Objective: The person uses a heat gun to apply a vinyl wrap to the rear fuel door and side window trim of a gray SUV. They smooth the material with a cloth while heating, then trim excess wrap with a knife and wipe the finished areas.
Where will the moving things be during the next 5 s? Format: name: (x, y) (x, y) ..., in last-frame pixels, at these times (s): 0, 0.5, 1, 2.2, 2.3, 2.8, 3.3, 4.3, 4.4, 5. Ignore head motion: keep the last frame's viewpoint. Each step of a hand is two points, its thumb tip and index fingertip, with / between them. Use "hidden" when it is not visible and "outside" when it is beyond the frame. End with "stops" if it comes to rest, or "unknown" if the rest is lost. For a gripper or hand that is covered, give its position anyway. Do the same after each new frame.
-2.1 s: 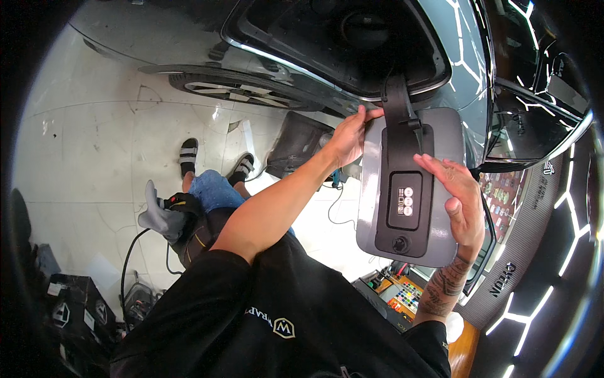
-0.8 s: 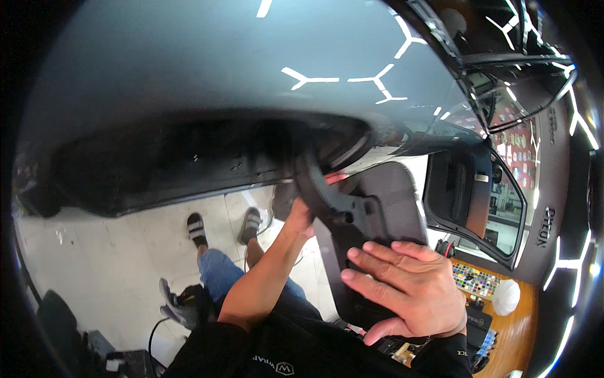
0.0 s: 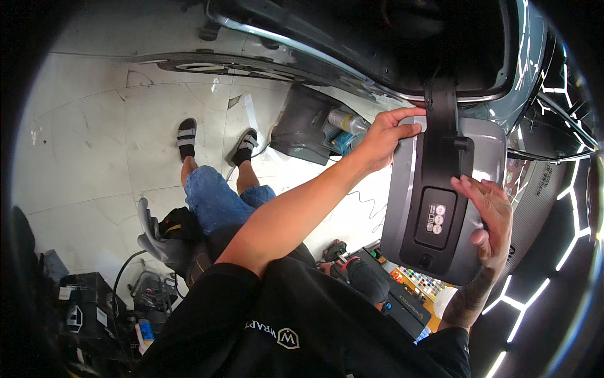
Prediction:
teal heat gun: (343, 143) (343, 143) (343, 143) (343, 143) (340, 137) (319, 167) (313, 216) (302, 253) (302, 254) (313, 246)
left hand: (417, 129)/(425, 112) (418, 128)/(424, 113) (404, 127)/(406, 112) (396, 115)/(394, 111) (399, 121)/(393, 113) (378, 107)/(377, 108) (179, 203)/(179, 201) (148, 216)/(151, 219) (150, 218)/(152, 220) (153, 212)/(160, 200)
right hand: (472, 248)/(466, 181) (476, 248)/(472, 177) (535, 256)/(536, 219) (338, 152)/(347, 146) (333, 151)/(343, 144) (306, 179)/(309, 180) (291, 235)/(295, 224) (276, 270)/(319, 242) (276, 270)/(319, 242) (281, 266)/(324, 237)

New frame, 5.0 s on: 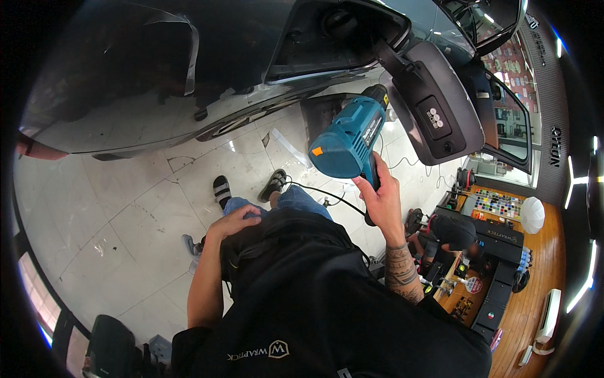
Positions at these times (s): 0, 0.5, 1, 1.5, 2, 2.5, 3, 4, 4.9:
teal heat gun: (353, 136) (355, 135) (370, 138) (398, 201) (406, 220) (408, 217) (411, 215) (420, 205) (417, 219)
left hand: (259, 221)/(259, 215) (258, 219)/(260, 215) (271, 122)/(280, 124) (385, 88)/(394, 85) (393, 84)/(385, 67) (394, 86)/(383, 67) (391, 83)/(386, 68) (372, 77)/(377, 67) (395, 75)/(393, 64)
right hand: (355, 178)/(370, 156) (357, 177)/(370, 156) (373, 178)/(379, 156) (400, 218)/(400, 217) (413, 229)/(413, 231) (417, 224)/(417, 228) (421, 219)/(421, 222) (430, 214)/(430, 217) (432, 219)/(432, 223)

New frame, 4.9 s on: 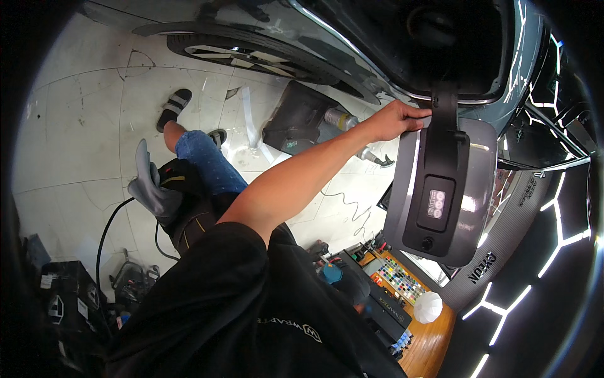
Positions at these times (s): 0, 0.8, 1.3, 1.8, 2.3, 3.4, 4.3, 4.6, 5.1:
teal heat gun: (330, 272) (329, 256) (332, 252) (320, 207) (350, 202) (368, 177) (335, 208) (303, 259) (305, 282)
left hand: (422, 125)/(427, 114) (391, 97)/(409, 107) (397, 106)/(409, 114) (360, 74)/(370, 90) (347, 81)/(357, 95) (316, 79)/(328, 89) (305, 80)/(318, 89) (385, 113)/(404, 123) (387, 118)/(408, 119)
right hand: (345, 279)/(342, 282) (335, 271)/(332, 274) (323, 263)/(317, 265) (315, 244)/(317, 225) (331, 266)/(353, 228) (348, 243)/(368, 207) (327, 268)/(346, 233) (298, 284)/(303, 275) (302, 299)/(304, 294)

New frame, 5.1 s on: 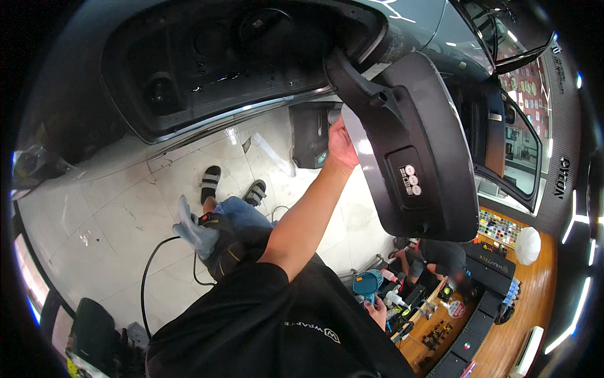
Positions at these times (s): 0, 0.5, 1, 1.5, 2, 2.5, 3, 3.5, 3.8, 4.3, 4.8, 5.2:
teal heat gun: (367, 284) (377, 273) (368, 276) (366, 276) (362, 272) (357, 271) (354, 276) (344, 282) (340, 283) (354, 265) (358, 252) (356, 280)
left hand: (344, 113)/(362, 100) (337, 103)/(359, 98) (338, 105)/(357, 101) (333, 108)/(347, 109) (331, 110)/(352, 110) (345, 119)/(372, 118) (336, 113)/(356, 109) (338, 101)/(342, 102) (340, 116)/(341, 115) (339, 137)/(349, 133) (352, 184)/(361, 175) (310, 188)/(319, 183)
right hand: (367, 301)/(370, 295) (377, 291)/(380, 285) (366, 296)/(369, 288) (367, 294)/(370, 287) (364, 292)/(366, 284) (359, 294)/(363, 282) (355, 299)/(357, 289) (344, 303)/(347, 293) (340, 304)/(343, 295) (350, 284)/(352, 276) (358, 274)/(361, 262) (351, 309)/(356, 292)

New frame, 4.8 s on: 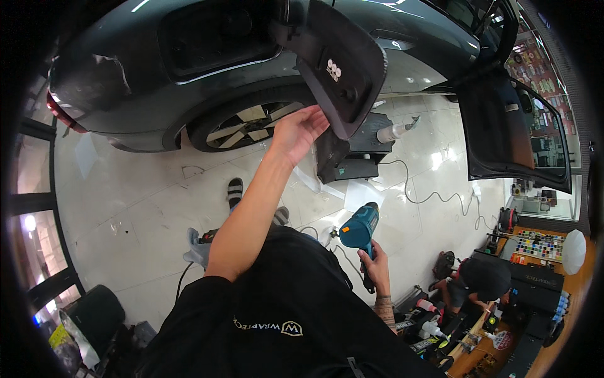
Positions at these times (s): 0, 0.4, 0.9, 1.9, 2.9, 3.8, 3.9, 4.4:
teal heat gun: (360, 227) (341, 236) (239, 218) (232, 169) (232, 114) (170, 57) outside outside
left hand: (308, 110)/(320, 106) (280, 125)/(288, 123) (234, 184)/(241, 186) (214, 219)/(259, 192) (196, 143)/(224, 149) (173, 185)/(198, 89) (220, 94)/(238, 31) (332, 49)/(359, 25)
right hand: (360, 252)/(365, 242) (336, 276)/(344, 256) (235, 275)/(255, 242) (217, 229)/(248, 193) (336, 221)/(335, 217) (364, 148)/(358, 143) (359, 137)/(353, 129) (360, 141)/(360, 133)

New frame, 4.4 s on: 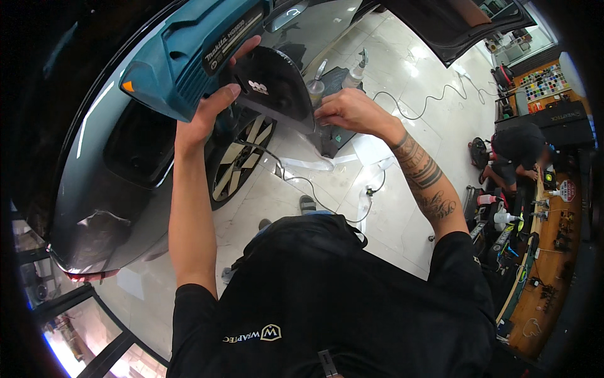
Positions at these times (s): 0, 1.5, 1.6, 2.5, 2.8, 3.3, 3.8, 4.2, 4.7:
teal heat gun: (200, 49) (223, 44) (223, 43) (99, 169) (122, 226) (150, 232) (160, 215) (149, 186) (186, 200)
left hand: (237, 86)/(238, 49) (248, 88)/(243, 79) (248, 88)/(243, 80) (154, 198)/(124, 143) (165, 263)/(152, 241) (192, 294)/(173, 238) (152, 281)/(183, 233) (155, 245)/(167, 208) (193, 261)/(211, 221)
right hand: (325, 122)/(320, 116) (318, 136)/(319, 129) (317, 137)/(318, 130) (312, 138)/(324, 139) (308, 133)/(315, 139) (315, 132)/(326, 141) (338, 155)/(345, 171) (336, 203)/(340, 208) (360, 176)/(363, 179)

